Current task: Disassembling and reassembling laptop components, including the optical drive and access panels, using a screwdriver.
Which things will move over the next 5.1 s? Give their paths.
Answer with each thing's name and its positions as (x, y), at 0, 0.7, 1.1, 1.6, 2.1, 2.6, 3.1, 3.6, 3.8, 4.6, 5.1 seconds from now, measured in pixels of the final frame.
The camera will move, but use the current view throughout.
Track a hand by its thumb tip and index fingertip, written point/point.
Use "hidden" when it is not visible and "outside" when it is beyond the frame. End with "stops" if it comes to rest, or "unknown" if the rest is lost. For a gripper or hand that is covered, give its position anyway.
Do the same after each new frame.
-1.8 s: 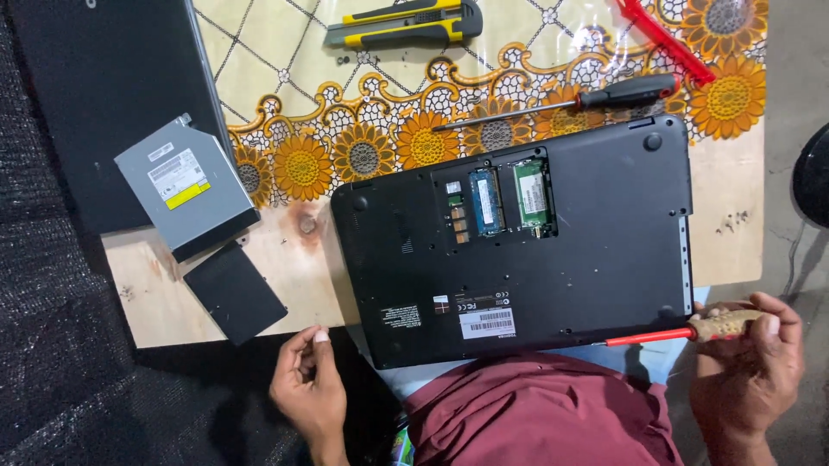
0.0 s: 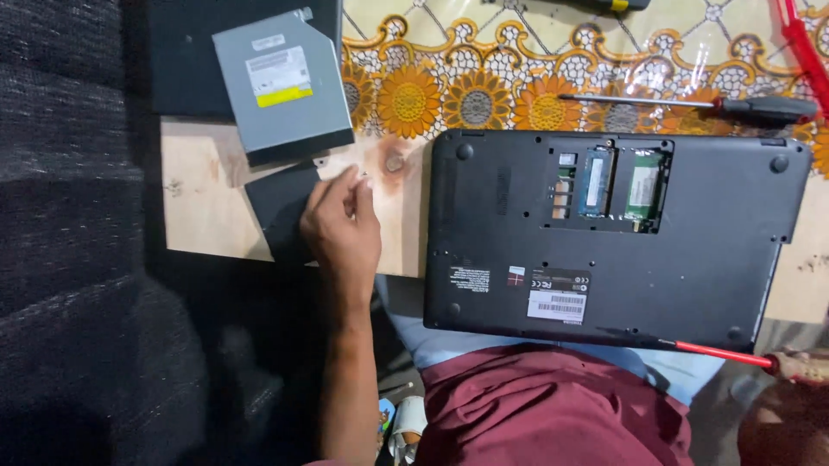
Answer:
red screwdriver with tan grip: hidden (707, 350) (669, 407) (706, 433) outside (617, 462) (623, 462) (628, 461) (639, 458) outside outside
tiny dark screw: hidden hidden hidden hidden hidden (484, 370) (502, 372) (510, 369) (511, 367) (537, 368) (545, 369)
left hand: (364, 186)/(357, 169) (391, 256)/(400, 256) (464, 343)/(473, 339) (455, 340)/(467, 340) (469, 358)/(479, 358) (474, 364)/(485, 364) (498, 367)/(501, 367) (508, 367)/(509, 363) (512, 367)/(511, 363) (541, 368)/(538, 370) (545, 368)/(546, 370)

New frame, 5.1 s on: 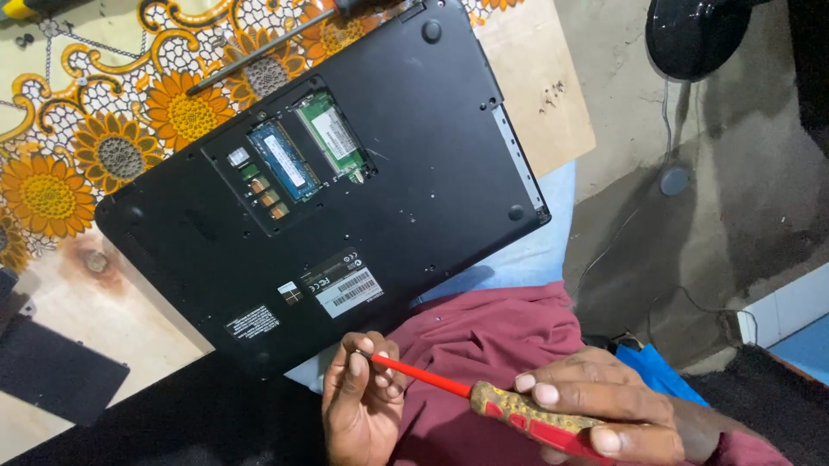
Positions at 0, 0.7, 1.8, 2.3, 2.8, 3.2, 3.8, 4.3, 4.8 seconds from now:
red screwdriver with tan grip: (490, 400) (523, 401) (511, 367) (510, 331) (511, 288) (530, 247) (558, 220) (616, 204) (608, 200)
tiny dark screw: (364, 353) (387, 345) (367, 337) (351, 325) (358, 302) (361, 281) (423, 172) (493, 137) (491, 134)
left hand: (360, 355)/(370, 352) (384, 346)/(390, 346) (357, 336)/(361, 333) (342, 324)/(350, 322) (349, 301)/(358, 299) (354, 286)/(366, 280) (396, 266)/(405, 257) (431, 246)/(434, 241) (432, 242)/(436, 235)
right hand: (532, 443)/(599, 427) (568, 450)/(635, 443) (545, 410)/(603, 380) (621, 386)/(611, 339) (585, 322)/(564, 284) (610, 285)/(607, 248) (642, 269)/(672, 224) (734, 240)/(696, 206) (726, 238)/(682, 196)

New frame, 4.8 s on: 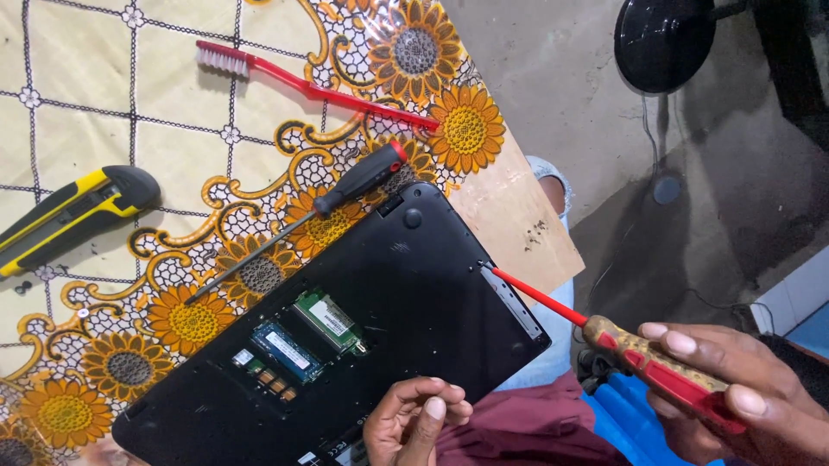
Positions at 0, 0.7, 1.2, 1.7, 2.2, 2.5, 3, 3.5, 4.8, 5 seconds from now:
red screwdriver with tan grip: (606, 334) (586, 329) (566, 328) (567, 340) (563, 346) (568, 353) (556, 337) (565, 334) (602, 372) (609, 371)
tiny dark screw: (483, 264) (479, 265) (476, 266) (476, 276) (476, 281) (476, 287) (475, 284) (476, 280) (517, 357) hidden
right hand: (727, 390)/(678, 334) (646, 432)/(700, 386) (666, 447)/(669, 361) (604, 413)/(650, 396) (583, 448)/(664, 433) (578, 435)/outside (601, 422)/(656, 398) (618, 386)/(651, 369) (581, 418)/(701, 394) (612, 397)/(628, 344)

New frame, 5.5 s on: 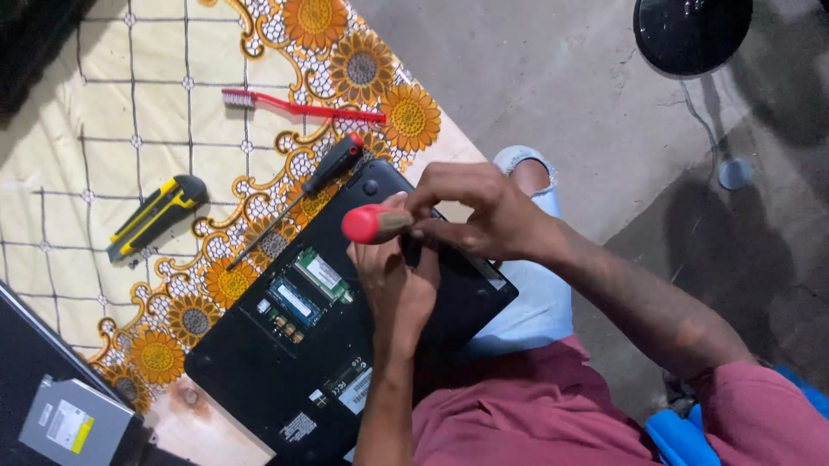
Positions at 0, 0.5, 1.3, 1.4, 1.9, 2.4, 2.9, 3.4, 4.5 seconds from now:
red screwdriver with tan grip: (389, 223) (396, 189) (481, 100) (491, 112) (484, 177) (515, 165) (494, 172) (498, 164) (502, 165)
silver optical drive: (75, 426) (75, 426) (75, 426) (75, 426) (75, 426) (75, 426) (75, 426) (75, 426) (111, 397)
left hand: (427, 236)/(418, 213) (424, 228)/(427, 224) (400, 220)/(396, 217) (384, 225)/(380, 220) (413, 249)/(409, 251) (422, 243)/(419, 239) (134, 330)/(144, 318) (66, 306)/(75, 284) (124, 435)/(97, 447)
right hand: (406, 226)/(405, 222) (422, 205)/(411, 198) (464, 158)/(464, 159) (483, 166)/(483, 163) (474, 219)/(471, 195) (480, 215)/(502, 206) (470, 219)/(488, 206) (475, 214)/(492, 202) (504, 190)/(488, 199)

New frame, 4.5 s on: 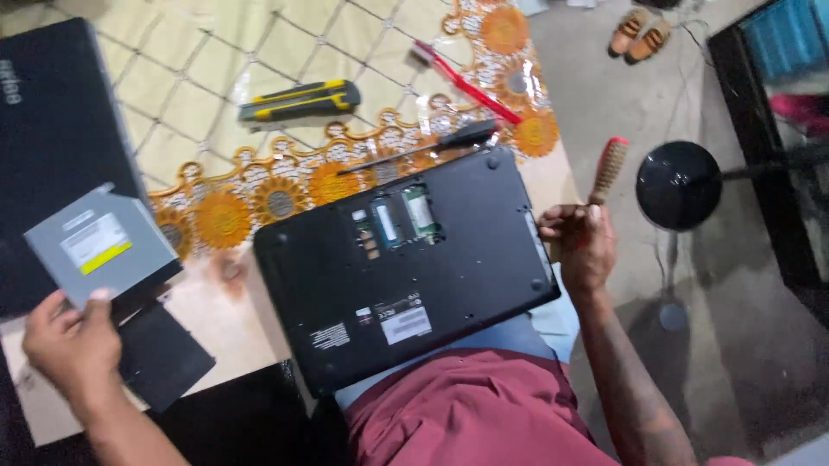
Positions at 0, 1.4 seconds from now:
red screwdriver with tan grip: (600, 192) (365, 127)
silver optical drive: (104, 252) (410, 326)
left hand: (103, 294)/(68, 293) (423, 389)/(400, 329)
right hand: (593, 210)/(573, 214) (397, 152)/(381, 114)

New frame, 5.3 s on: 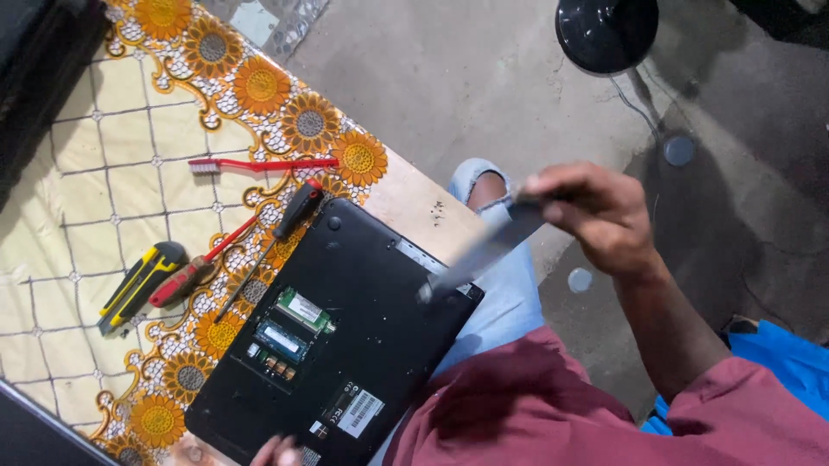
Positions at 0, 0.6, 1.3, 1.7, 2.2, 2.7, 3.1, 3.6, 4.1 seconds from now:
silver optical drive: (486, 249) (455, 287) (467, 228) (457, 235) (452, 246) (450, 245) (428, 255) (417, 250) hidden
left hand: (316, 437)/(305, 410) (441, 340)/(399, 315) (469, 333)/(427, 296) (464, 330)/(429, 292) (465, 334)/(431, 292) (470, 329)/(449, 266) (468, 329)/(451, 280) (462, 319)/(448, 263) (463, 312)/(446, 271)
right hand: (544, 210)/(530, 188) (523, 276)/(501, 224) (505, 215)/(502, 178) (483, 230)/(472, 195) (472, 248)/(461, 217) (474, 247)/(462, 216) (460, 274)/(443, 249) (454, 275)/(442, 261) (458, 303)/(442, 270)

